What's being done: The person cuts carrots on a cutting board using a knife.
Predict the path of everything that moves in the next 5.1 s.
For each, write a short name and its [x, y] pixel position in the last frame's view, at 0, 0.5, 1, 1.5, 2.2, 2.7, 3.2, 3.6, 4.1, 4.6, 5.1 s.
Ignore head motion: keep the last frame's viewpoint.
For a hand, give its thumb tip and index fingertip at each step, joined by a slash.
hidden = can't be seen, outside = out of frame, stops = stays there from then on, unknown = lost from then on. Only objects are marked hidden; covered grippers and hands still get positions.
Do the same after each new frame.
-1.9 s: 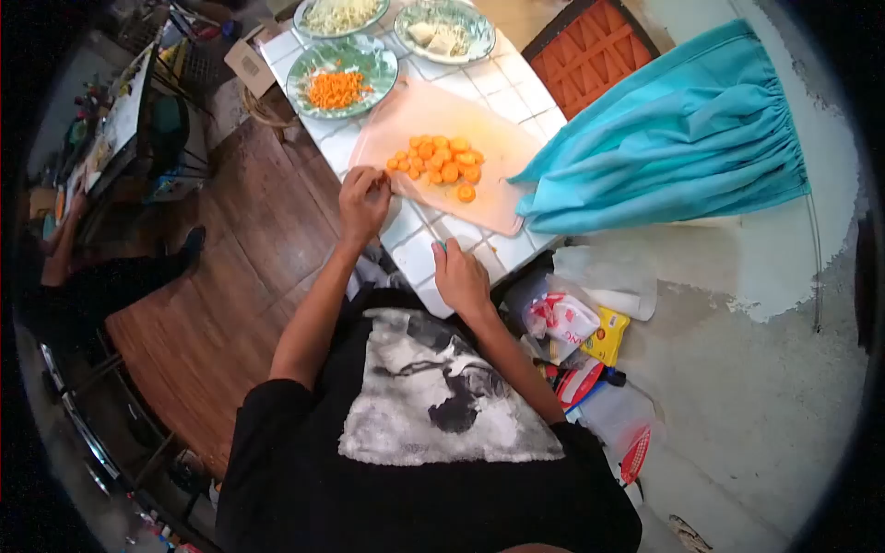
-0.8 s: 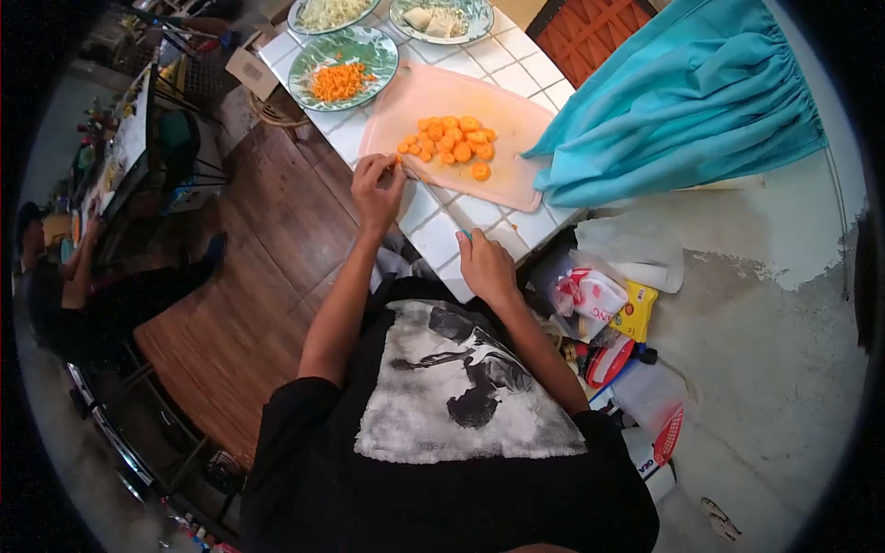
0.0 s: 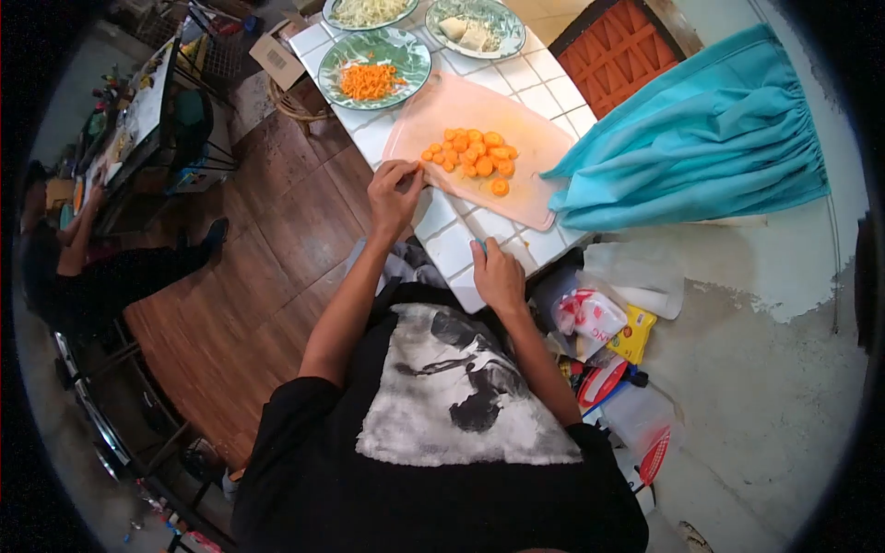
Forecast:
knife with blue handle: [463, 221] [462, 222] [459, 212] [450, 197] [455, 210] [458, 205] [462, 205] [464, 209] [452, 201] [463, 213] [465, 215]
right hand: [474, 242]/[484, 254] [471, 243]/[483, 254] [466, 234]/[482, 248] [459, 219]/[471, 232] [462, 231]/[477, 243] [468, 226]/[485, 238] [473, 226]/[491, 240] [473, 226]/[490, 241] [458, 217]/[473, 230] [474, 233]/[489, 248] [476, 232]/[491, 246]

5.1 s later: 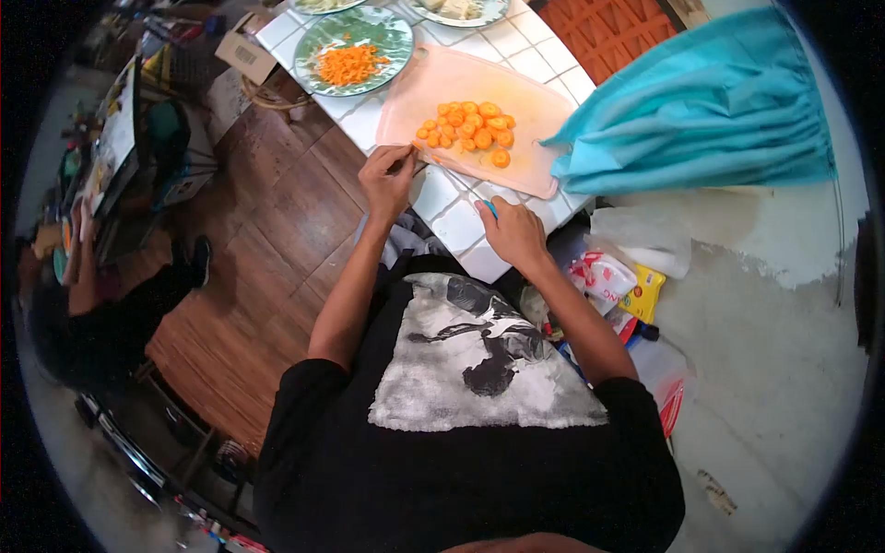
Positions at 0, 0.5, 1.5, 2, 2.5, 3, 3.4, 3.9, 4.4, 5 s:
knife with blue handle: [466, 189] [467, 189] [463, 189] [461, 193] [461, 193] [459, 192] [462, 195] [466, 193] [450, 171] [467, 197]
right hand: [479, 206]/[496, 217] [477, 207]/[496, 218] [476, 208]/[490, 221] [474, 212]/[487, 221] [473, 213]/[487, 222] [473, 214]/[487, 221] [475, 216]/[490, 224] [480, 212]/[497, 223] [461, 189]/[479, 202] [479, 215]/[491, 226]

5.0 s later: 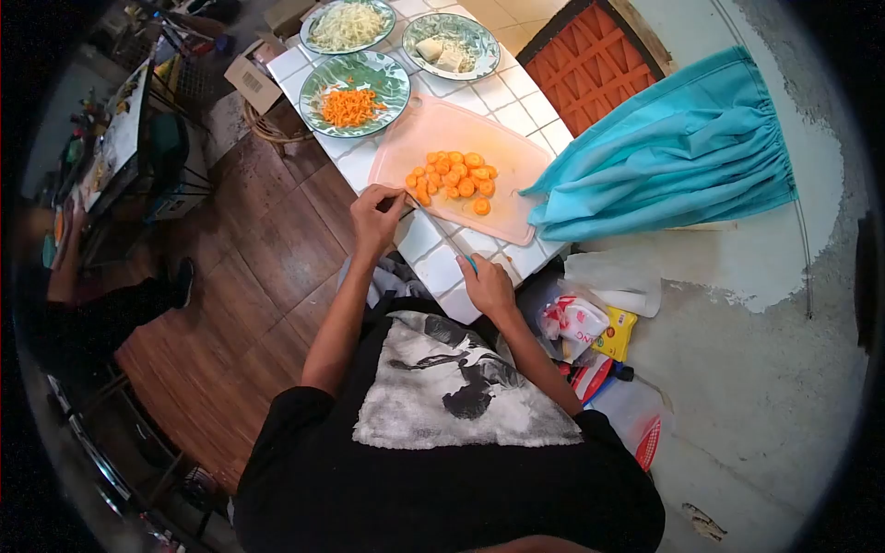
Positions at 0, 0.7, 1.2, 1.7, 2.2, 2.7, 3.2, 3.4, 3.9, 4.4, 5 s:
knife with blue handle: [449, 242] [450, 242] [451, 238] [437, 219] [449, 242] [443, 234] [460, 218] [451, 222] [452, 219] [439, 223] [423, 222]
small carrot end piece: [404, 192] [403, 192] [404, 191] [405, 193] [406, 187] [402, 181] [398, 178] [391, 171] stops
left hand: [401, 193]/[398, 190] [401, 194]/[398, 190] [400, 194]/[398, 191] [400, 195]/[399, 191] [405, 191]/[401, 182] [402, 181]/[395, 181] [399, 179]/[392, 180] [392, 174]/[387, 169] stops
right hand: [460, 259]/[471, 270] [460, 258]/[473, 269] [461, 256]/[477, 270] [447, 235]/[462, 250] [458, 259]/[467, 277] [451, 254]/[459, 270] [464, 238]/[472, 250] [458, 240]/[468, 253] [457, 244]/[470, 252] [450, 243]/[453, 241] [433, 238]/[430, 214]

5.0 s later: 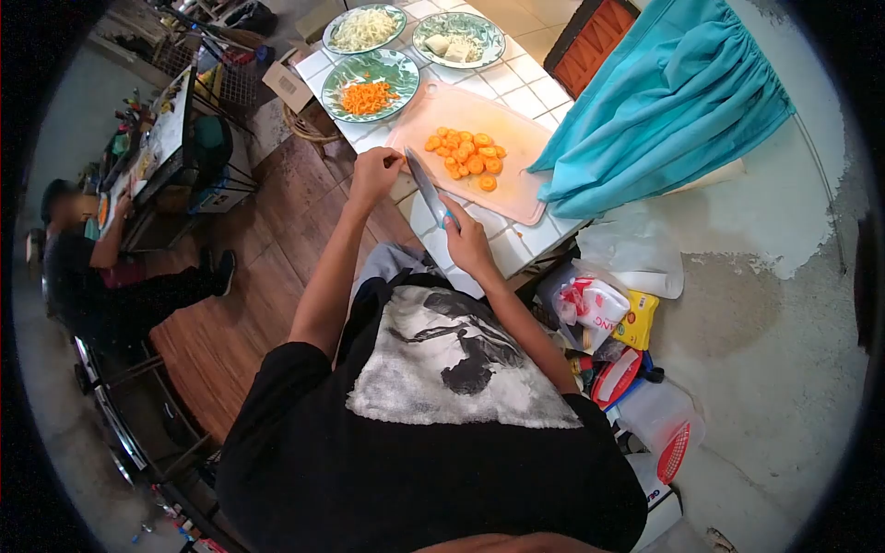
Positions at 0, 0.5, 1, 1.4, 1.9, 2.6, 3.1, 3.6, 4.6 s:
knife with blue handle: [436, 202] [432, 204] [431, 203] [425, 208] [406, 219] [379, 202] [374, 195] [397, 199] [403, 201]
small carrot end piece: [402, 156] [405, 159] [406, 159] [409, 160] [410, 164] [407, 166] [411, 161] [420, 159] [423, 152]
left hand: [401, 160]/[399, 156] [401, 161]/[398, 156] [405, 165]/[404, 159] [408, 162]/[406, 161] [406, 162]/[404, 159] [404, 163]/[405, 161] [407, 159]/[405, 157] [412, 158]/[415, 157] [421, 153]/[420, 149]
right hand: [446, 218]/[442, 194] [443, 221]/[438, 197] [444, 226]/[442, 198] [432, 237]/[434, 211] [406, 240]/[415, 219] [365, 218]/[387, 207] [356, 211]/[382, 201] [385, 217]/[408, 199] [385, 233]/[410, 208]

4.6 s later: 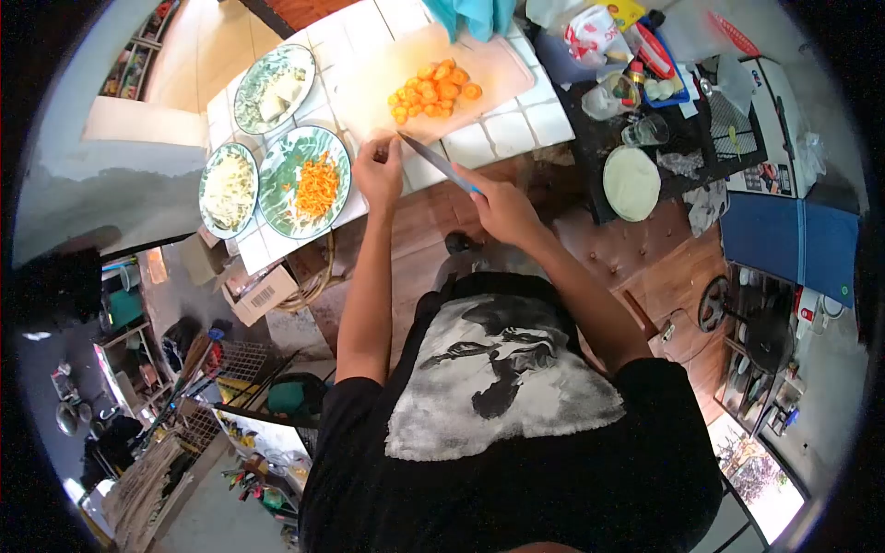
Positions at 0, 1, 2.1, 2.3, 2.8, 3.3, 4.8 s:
knife with blue handle: [447, 167] [454, 176] [470, 163] [475, 145] [485, 91] [501, 83] [535, 82]
left hand: [396, 140]/[391, 142] [398, 148]/[393, 137] [398, 148]/[388, 152] [399, 146]/[386, 152] [474, 140]/[462, 103] [500, 127]/[500, 75] [520, 109]/[512, 103]
right hand: [474, 195]/[456, 162] [477, 204]/[469, 174] [483, 191]/[482, 168] [496, 182]/[488, 152] [530, 126]/[508, 101] [547, 105]/[525, 89] [517, 102]/[506, 105]

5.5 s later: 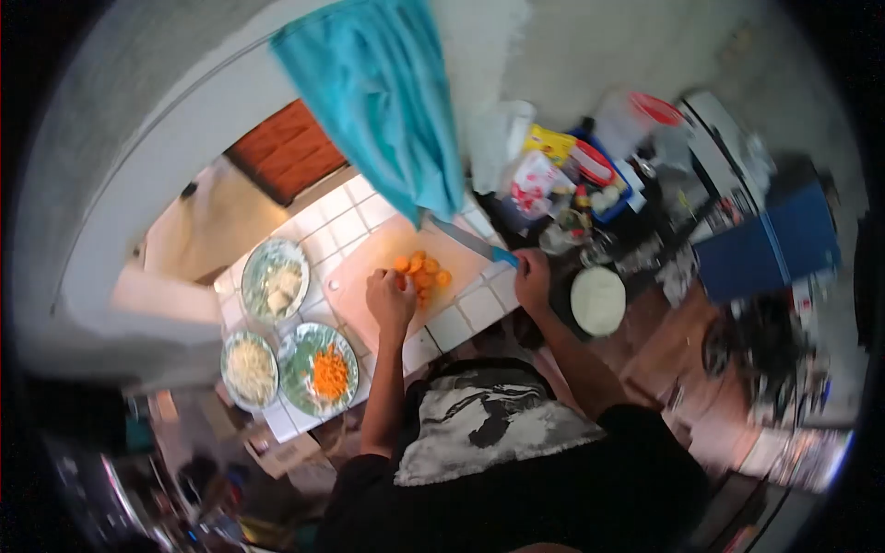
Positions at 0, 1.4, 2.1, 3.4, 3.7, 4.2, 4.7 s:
knife with blue handle: [478, 245] [581, 339] hidden hidden hidden hidden hidden
wooden chair with grey cloth: hidden [660, 457] [660, 457] [659, 464] [659, 459] [659, 446] [666, 419]
left hand: [407, 277]/[401, 280] [631, 437]/[628, 431] [647, 498]/[644, 497] [659, 470]/[652, 471] [647, 469]/[642, 466] [655, 442]/[651, 443] [665, 422]/[656, 420]
right hand: [520, 258]/[518, 254] [632, 427]/[630, 418] [619, 544]/[622, 538] [673, 509]/[661, 505] [673, 505]/[664, 501] [672, 487]/[665, 486] [668, 456]/[662, 460]

